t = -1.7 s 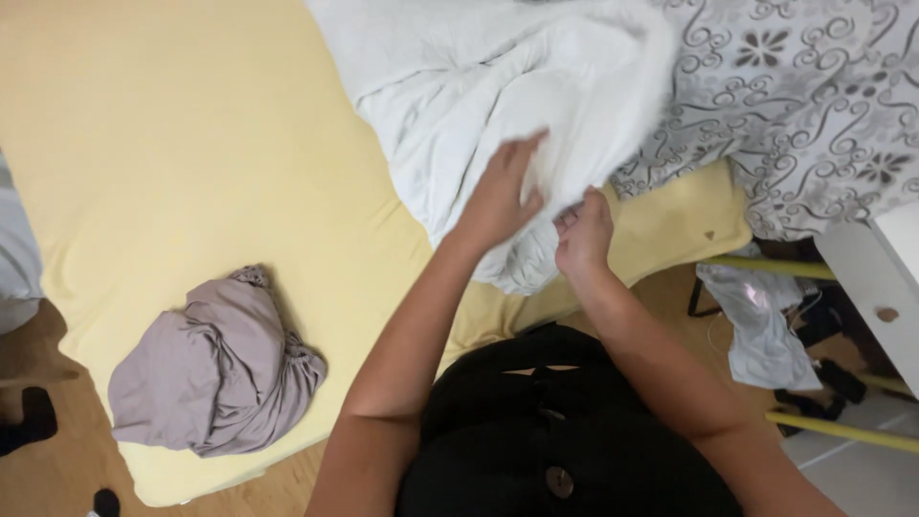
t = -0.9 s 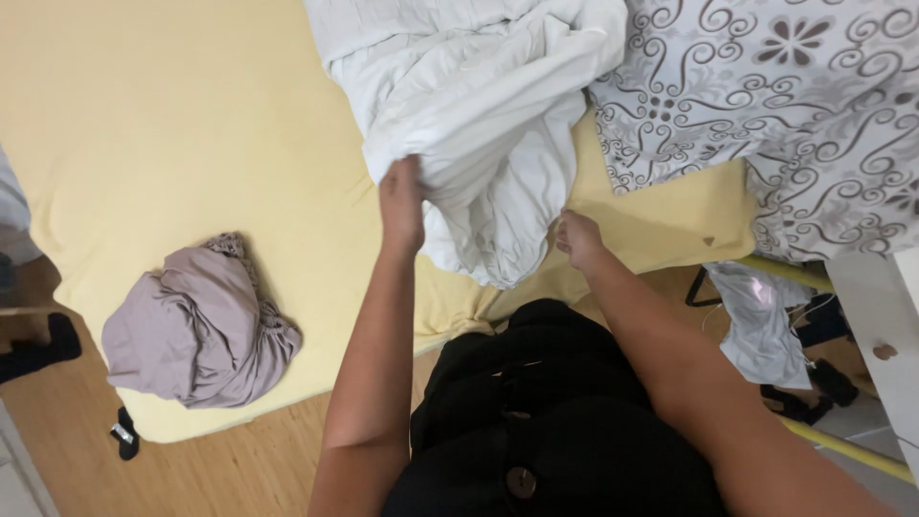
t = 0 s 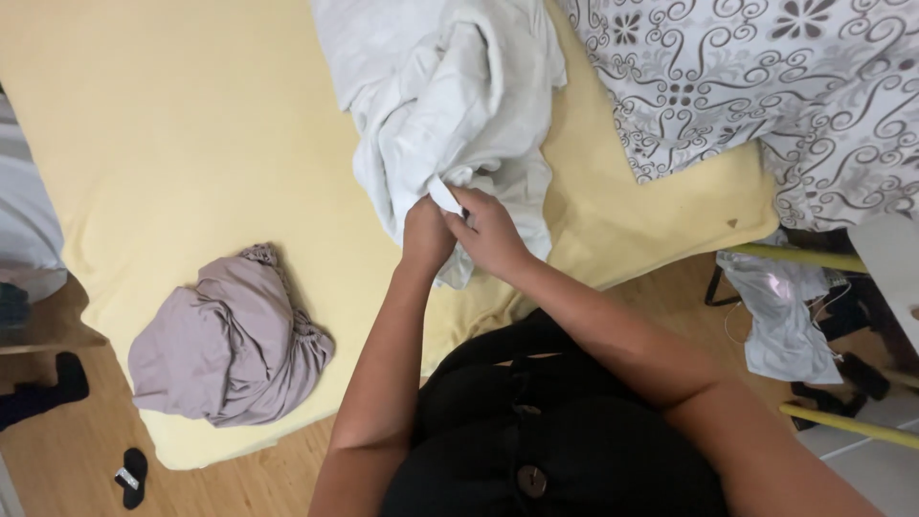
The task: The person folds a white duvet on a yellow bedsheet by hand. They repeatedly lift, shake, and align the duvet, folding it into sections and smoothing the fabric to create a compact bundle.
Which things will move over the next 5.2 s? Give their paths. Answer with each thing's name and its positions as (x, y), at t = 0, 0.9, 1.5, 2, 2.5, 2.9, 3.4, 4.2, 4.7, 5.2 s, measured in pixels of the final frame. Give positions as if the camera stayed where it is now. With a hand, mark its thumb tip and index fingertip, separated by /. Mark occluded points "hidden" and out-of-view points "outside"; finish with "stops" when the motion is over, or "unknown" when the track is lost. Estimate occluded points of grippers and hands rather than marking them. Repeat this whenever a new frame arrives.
white fitted sheet (duvet): (448, 115) (356, 151) (372, 168) (405, 161) (399, 151) (396, 150) (397, 146) (414, 131) (407, 138) (406, 137)
left hand: (457, 209)/(453, 191) (291, 242)/(290, 223) (352, 231)/(334, 227) (296, 198)/(297, 231) (307, 197)/(311, 227) (350, 185)/(338, 198) (504, 166)/(488, 147) (461, 115)/(435, 113) (471, 120)/(458, 135) (478, 167)/(469, 164)

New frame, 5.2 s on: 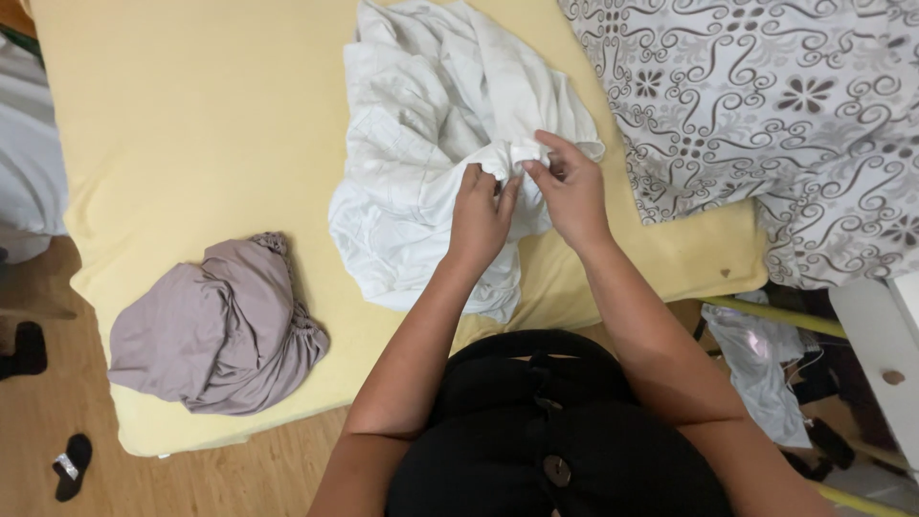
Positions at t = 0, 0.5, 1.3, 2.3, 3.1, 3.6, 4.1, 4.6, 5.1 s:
white fitted sheet (duvet): (452, 144) (446, 155) (442, 169) (422, 109) (505, 161) (509, 163) (501, 167) (517, 165) (521, 163)
left hand: (516, 182)/(506, 178) (500, 190)/(493, 187) (462, 106)/(466, 102) (90, 157)/(95, 101) (264, 196)/(273, 183) (319, 211)/(331, 198) (295, 208)/(306, 200) (318, 169)/(334, 162) (324, 178)/(339, 169)
right hand: (527, 164)/(531, 140) (504, 179)/(513, 172) (457, 217)/(492, 142) unknown

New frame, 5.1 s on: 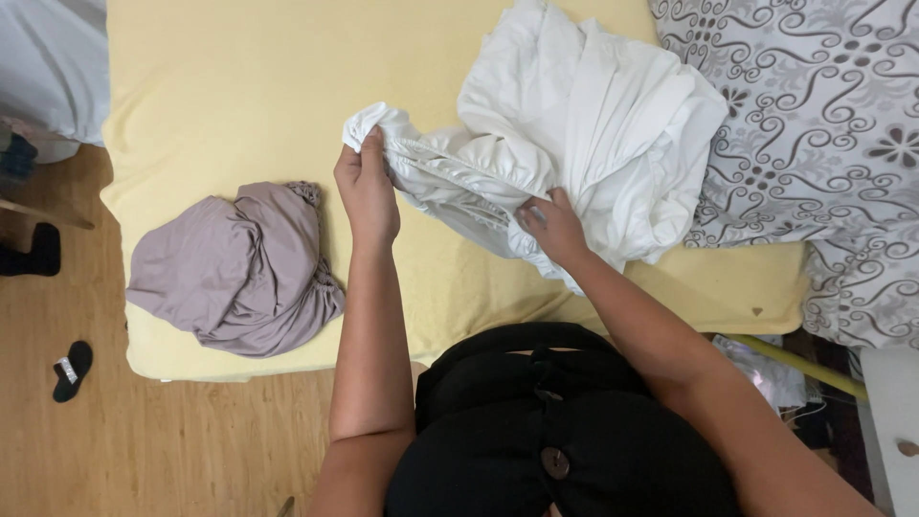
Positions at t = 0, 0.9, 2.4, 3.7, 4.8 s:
white fitted sheet (duvet): (574, 151) (578, 149) (554, 70) (551, 133) (547, 133)
left hand: (371, 132)/(387, 125) (331, 132)/(346, 119) (234, 101)/(245, 73) (503, 214)/(505, 181) (296, 117)/(289, 121)
right hand: (523, 216)/(523, 205) (558, 159)/(558, 156) (594, 48)/(609, 46) (523, 207)/(527, 198) unknown

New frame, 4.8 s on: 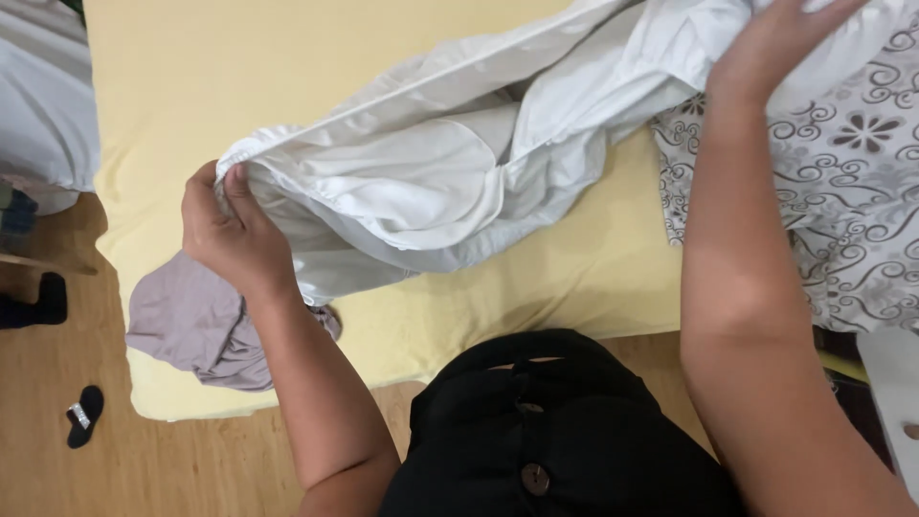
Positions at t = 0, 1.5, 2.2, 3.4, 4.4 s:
white fitted sheet (duvet): (488, 151) (495, 151) (477, 174) (483, 170) (499, 176)
left hand: (236, 164)/(230, 168) (293, 172)/(282, 172) (313, 164)/(305, 169) (334, 171)/(326, 168) (355, 181)/(347, 178)

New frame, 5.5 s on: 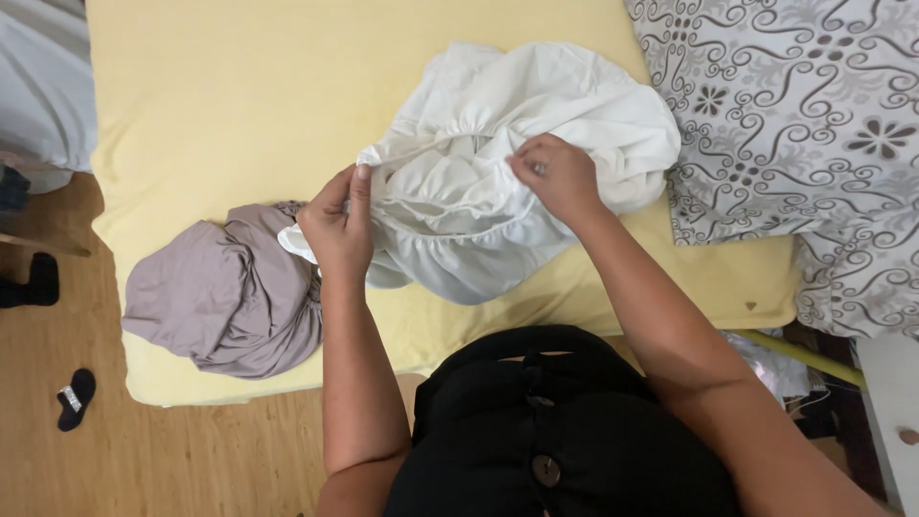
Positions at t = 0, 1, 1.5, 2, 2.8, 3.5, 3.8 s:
white fitted sheet (duvet): (503, 165) (522, 176) (537, 148) (512, 185) (470, 113) (452, 97) (438, 93)
left hand: (362, 166)/(362, 164) (369, 168)/(375, 163) (454, 224)/(443, 219) (444, 234)/(426, 228) (425, 263)/(421, 249) (484, 209)/(479, 183) (411, 185)/(413, 152)
right hand: (505, 172)/(523, 179) (664, 37)/(656, 40) (634, 204)/(653, 194) (604, 180)/(607, 189) (621, 201)/(626, 188) (484, 220)/(483, 160) (480, 165)/(490, 155)

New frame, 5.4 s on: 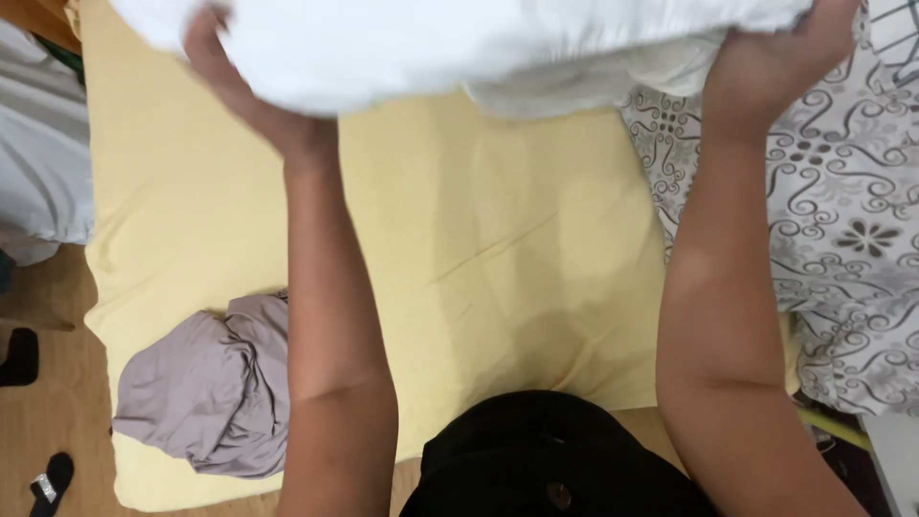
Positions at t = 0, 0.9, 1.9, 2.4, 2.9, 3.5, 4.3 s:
white fitted sheet (duvet): (474, 43) (475, 137) (450, 189) (459, 200) (457, 197) (444, 186) (474, 202)
left hand: (278, 40)/(235, 20) (346, 187)/(339, 167) (491, 283)/(494, 244) (422, 306)/(424, 278) (419, 288)/(416, 265) (342, 273)/(341, 258) (308, 280)/(310, 271)

